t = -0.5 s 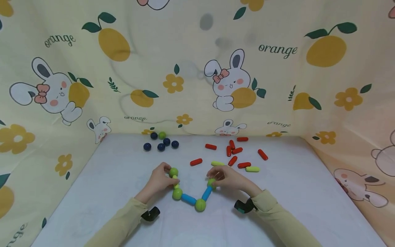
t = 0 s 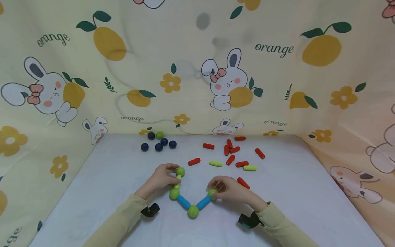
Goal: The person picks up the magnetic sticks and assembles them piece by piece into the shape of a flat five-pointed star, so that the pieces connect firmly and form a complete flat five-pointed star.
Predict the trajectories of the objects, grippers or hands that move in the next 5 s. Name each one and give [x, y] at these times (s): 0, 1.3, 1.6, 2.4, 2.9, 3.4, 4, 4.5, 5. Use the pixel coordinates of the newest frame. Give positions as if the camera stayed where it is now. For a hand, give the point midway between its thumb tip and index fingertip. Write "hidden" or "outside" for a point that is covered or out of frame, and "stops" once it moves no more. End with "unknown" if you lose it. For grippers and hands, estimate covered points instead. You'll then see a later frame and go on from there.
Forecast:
magnetic frame of green balls with blue and lime sticks: [192, 199] [188, 199] [188, 199] [189, 198] [189, 197] [188, 197] [188, 197] [194, 191] [195, 192]
lime magnetic stick: [215, 163] [214, 163] [207, 166] [193, 172] [192, 173] [193, 172] [184, 169] [177, 173] [175, 178]
left hand: [184, 174] [185, 173] [184, 173] [185, 173] [190, 170] [188, 169] [181, 170] [178, 178] [178, 186]
right hand: [213, 192] [217, 163] [209, 165] [196, 170] [197, 169] [208, 183] [210, 191] [211, 167] [204, 163]

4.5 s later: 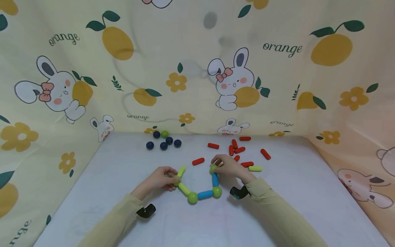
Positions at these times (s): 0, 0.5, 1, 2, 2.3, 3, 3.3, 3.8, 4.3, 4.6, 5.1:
green magnetic ball: [165, 134] [165, 134] [165, 134] [165, 134] [165, 134] [164, 134] [162, 135] [163, 137] [164, 134] [165, 137] [173, 161]
left hand: [183, 177] [183, 185] [183, 185] [172, 139] [173, 131] [171, 131] [169, 134] [169, 136] [169, 133] [169, 136] [177, 159]
right hand: [215, 167] [209, 162] [188, 183] [187, 187] stops

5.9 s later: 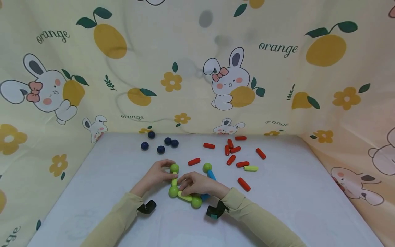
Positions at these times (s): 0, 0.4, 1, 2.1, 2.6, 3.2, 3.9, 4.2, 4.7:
magnetic frame of green balls with blue and lime sticks: [192, 191] [194, 190] [198, 191] [203, 197] [203, 197] stops
lime magnetic stick: [174, 180] [175, 181] [178, 182] [186, 180] stops
green magnetic ball: [175, 168] [175, 169] [181, 169] [193, 170] stops
lime magnetic stick: [251, 168] [251, 168] [251, 168] [250, 168] [243, 165] [208, 171] [203, 171] stops
left hand: [180, 169] [181, 170] [185, 170] [196, 171] stops
right hand: [183, 188] [201, 163] [216, 173] [252, 165] [245, 165] [210, 171] [206, 170] [213, 169] [228, 183]

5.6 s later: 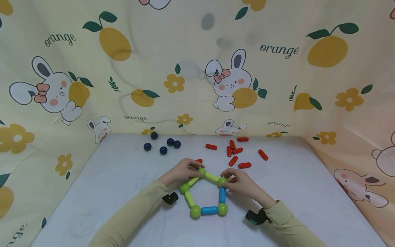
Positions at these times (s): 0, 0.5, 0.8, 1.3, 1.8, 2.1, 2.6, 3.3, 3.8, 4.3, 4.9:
magnetic frame of green balls with blue and lime sticks: [205, 194] [205, 194] [204, 195] [193, 192] [182, 186] [180, 184] [182, 185] [195, 182] stops
lime magnetic stick: [193, 181] [194, 181] [192, 180] [183, 178] [174, 172] [172, 171] [174, 171] [186, 169] stops
green magnetic ball: [202, 173] [202, 173] [200, 173] [192, 171] [182, 166] [181, 165] [182, 165] [195, 162] stops
lime magnetic stick: [212, 178] [212, 179] [210, 178] [201, 178] [191, 172] [189, 171] [190, 171] [203, 169] stops
red magnetic stick: [199, 161] [199, 161] [199, 161] [199, 161] [199, 161] [196, 162] [198, 162] [223, 172] [224, 178] stops
left hand: [207, 171] [194, 176] [189, 188] [179, 183] [169, 177] [167, 175] [168, 175] [182, 173] stops
right hand: [224, 180] [225, 181] [223, 181] [213, 181] [203, 176] [204, 162] [202, 160] [229, 172] [229, 177] [237, 171] [248, 185]

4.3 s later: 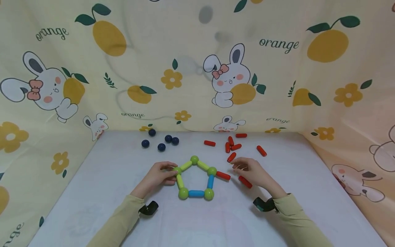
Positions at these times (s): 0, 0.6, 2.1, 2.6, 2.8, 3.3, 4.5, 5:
lime magnetic stick: [186, 165] [186, 165] [186, 165] [186, 165] [186, 165] [186, 167] [192, 194] [192, 194]
green magnetic ball: [194, 159] [194, 159] [194, 159] [194, 159] [194, 159] [194, 160] [181, 187] [180, 187]
lime magnetic stick: [203, 165] [203, 165] [203, 165] [203, 165] [203, 165] [203, 166] [185, 175] [185, 175]
red magnetic stick: [223, 176] [223, 176] [223, 176] [223, 176] [223, 176] [224, 176] [189, 157] [188, 157]
red magnetic stick: [245, 182] [246, 181] [220, 189] [219, 190] [220, 190] [221, 189] [202, 158] [201, 158]
left hand: [181, 169] [180, 169] [180, 169] [182, 165] [187, 159] [195, 152] [189, 178] [189, 178]
right hand: [235, 168] [247, 181] [220, 191] [224, 195] [218, 203] [216, 199] [217, 170] [216, 170]

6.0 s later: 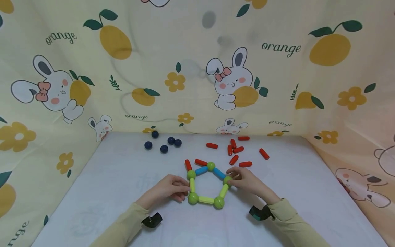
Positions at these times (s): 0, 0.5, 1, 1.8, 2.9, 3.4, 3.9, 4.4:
dark blue magnetic ball: [164, 149] [164, 149] [166, 152] [184, 156] [187, 156] [189, 156] [194, 156] [194, 156]
left hand: [193, 187] [173, 146] [173, 152] [189, 154] [189, 153] [191, 153] [196, 153] [195, 156]
right hand: [230, 177] [229, 177] [230, 178] [230, 178] [206, 158] [204, 160] [205, 159] [208, 159]

